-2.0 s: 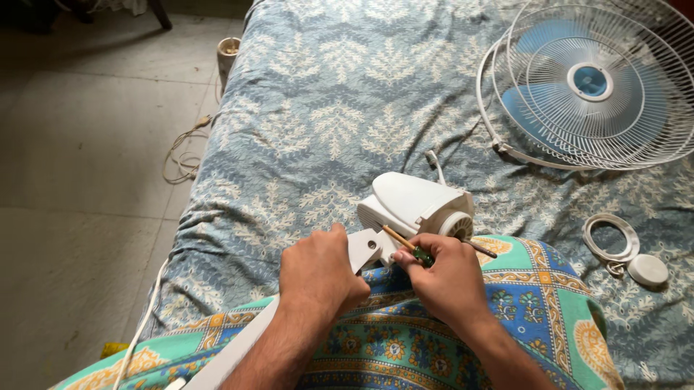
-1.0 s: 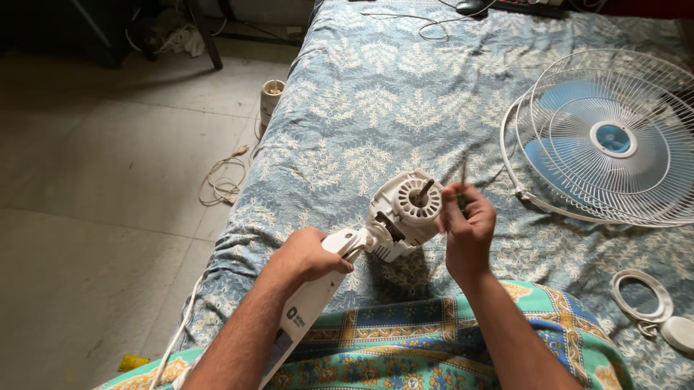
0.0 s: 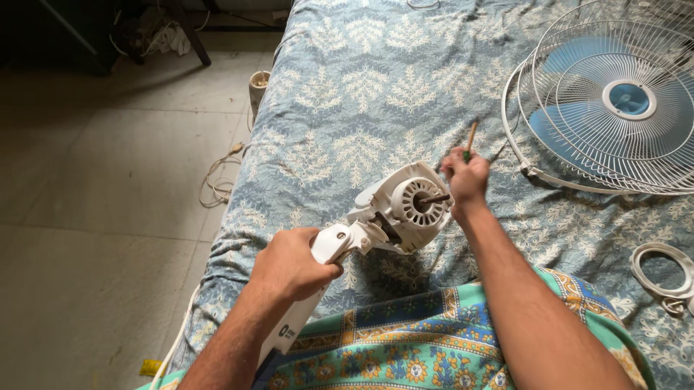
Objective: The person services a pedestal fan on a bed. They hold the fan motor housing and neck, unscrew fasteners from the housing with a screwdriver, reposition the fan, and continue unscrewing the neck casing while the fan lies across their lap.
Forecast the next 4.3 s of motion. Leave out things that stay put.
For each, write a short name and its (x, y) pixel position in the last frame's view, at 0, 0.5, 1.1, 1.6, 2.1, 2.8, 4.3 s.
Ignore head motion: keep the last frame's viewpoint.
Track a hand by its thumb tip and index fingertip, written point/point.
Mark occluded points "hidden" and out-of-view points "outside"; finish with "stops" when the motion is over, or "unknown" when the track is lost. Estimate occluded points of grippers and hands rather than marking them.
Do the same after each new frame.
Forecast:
green-handled screwdriver: (467, 152) (410, 154) (412, 165) (413, 163) (414, 161) (417, 162) (424, 166)
left hand: (333, 272)/(327, 245) (330, 278)/(324, 253) (334, 280)/(323, 256) (325, 274)/(312, 250) (332, 279)/(321, 255) (359, 220)/(333, 245) (330, 200)/(315, 239)
right hand: (453, 144)/(448, 149) (404, 162)/(394, 168) (414, 180)/(404, 186) (416, 178)/(406, 186) (412, 176)/(402, 183) (413, 178)/(402, 183) (421, 180)/(408, 185)

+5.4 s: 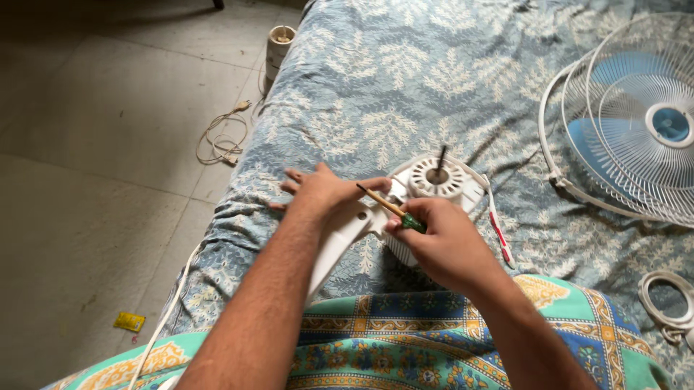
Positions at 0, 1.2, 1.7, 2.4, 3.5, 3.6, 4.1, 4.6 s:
left hand: (390, 190)/(313, 166) (397, 192)/(320, 169) (399, 192)/(318, 169) (399, 190)/(322, 169) (398, 190)/(319, 174) (396, 195)/(319, 177) stops
right hand: (382, 226)/(383, 226) (386, 229)/(400, 229) (388, 229)/(392, 222) (390, 226)/(388, 218) (397, 230)/(399, 218) (388, 238)/(396, 223) (393, 231)/(400, 225) (397, 237)/(402, 228)

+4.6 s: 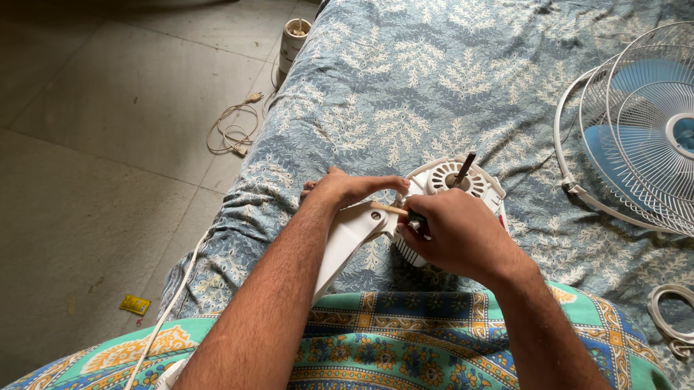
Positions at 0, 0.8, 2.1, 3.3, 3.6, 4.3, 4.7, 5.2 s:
green-handled screwdriver: (407, 214) (407, 225) (417, 224) (416, 225) (417, 221) (416, 220) (417, 222) (419, 245)
left hand: (403, 188)/(329, 176) (407, 192)/(331, 179) (410, 190)/(333, 177) (409, 189)/(339, 180) (409, 187)/(339, 179) (408, 187)/(338, 179) (410, 189)/(346, 185) (410, 189)/(335, 180)
right hand: (405, 234)/(410, 226) (407, 237)/(411, 228) (406, 234)/(410, 229) (402, 234)/(414, 232) (402, 235)/(406, 224) (403, 231)/(410, 227) (402, 234)/(415, 233) (416, 250)/(400, 236)

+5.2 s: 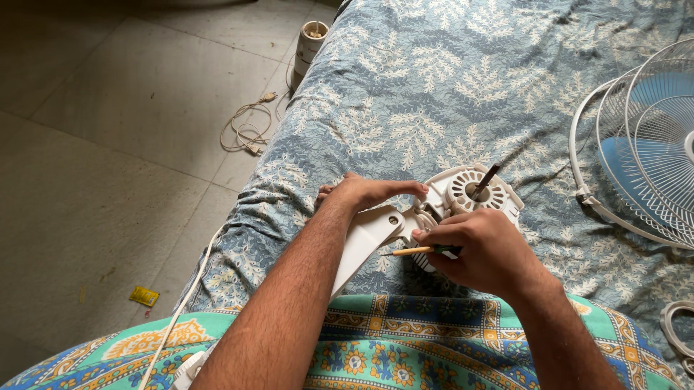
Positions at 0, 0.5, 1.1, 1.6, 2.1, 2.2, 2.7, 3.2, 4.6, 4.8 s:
green-handled screwdriver: (433, 249) (431, 251) (455, 202) (461, 180) (443, 189) (448, 190) (450, 203) (443, 198) (441, 206) (448, 205)
left hand: (424, 193)/(348, 181) (424, 197)/(344, 171) (420, 196)/(351, 140) (411, 191)/(349, 119) (412, 195)/(354, 125) (414, 196)/(357, 128) (416, 196)/(365, 143) (412, 196)/(354, 142) stops
right hand: (430, 253)/(414, 239) (426, 256)/(410, 241) (461, 205)/(456, 203) (445, 187)/(445, 183) (431, 192)/(435, 190) (439, 186)/(441, 190) (456, 189)/(446, 200) (433, 195)/(432, 196) (422, 206)/(431, 216) (419, 202)/(439, 216)

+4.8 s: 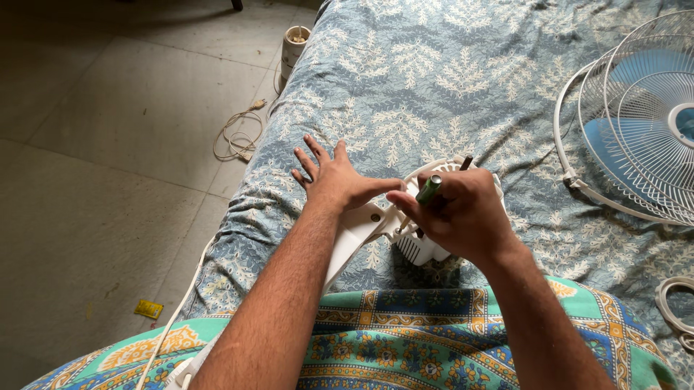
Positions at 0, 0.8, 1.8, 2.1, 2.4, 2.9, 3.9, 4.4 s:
white fan motor housing with neck: (390, 222) (389, 221) (384, 220) (386, 220) (368, 220) (383, 222) (389, 218) (392, 218)
green-handled screwdriver: (424, 196) (419, 219) (404, 232) (405, 235) (404, 236) (402, 238) (403, 229) (406, 228)
right hand: (396, 195)/(417, 208) (418, 210)/(437, 207) (394, 222)/(407, 204) (407, 224)/(445, 218) (413, 228)/(416, 223) (406, 214)/(423, 213) (410, 218)/(406, 204) (410, 213)/(423, 201)

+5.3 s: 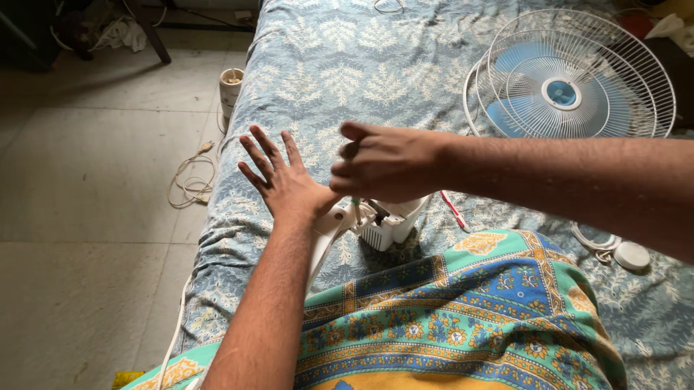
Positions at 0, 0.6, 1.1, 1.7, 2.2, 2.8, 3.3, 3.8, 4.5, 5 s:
white fan motor housing with neck: (350, 219) (350, 219) (353, 219) (330, 228) (356, 212) (359, 214) (357, 215) (364, 213) (362, 215) (366, 221)
green-handled screwdriver: (356, 204) (359, 212) (362, 219) (367, 213) (371, 209) (384, 189) (360, 200) (400, 185) (369, 184) (375, 194)
left hand: (356, 181)/(280, 132) (362, 188)/(279, 138) (359, 187)/(282, 148) (348, 184)/(280, 150) (350, 151)/(332, 159) (312, 203)/(285, 209) (308, 204)/(278, 215) (349, 231)/(328, 241) (349, 235)/(317, 233) (351, 239)/(340, 247)
right hand: (361, 188)/(354, 187) (363, 194)/(375, 193) (375, 202)/(384, 200) (355, 214)/(353, 215) (390, 193)/(396, 198) (399, 186)/(402, 186) (374, 192)/(385, 196) (407, 176)/(423, 176) (383, 186)/(378, 180) (388, 195)/(385, 189)

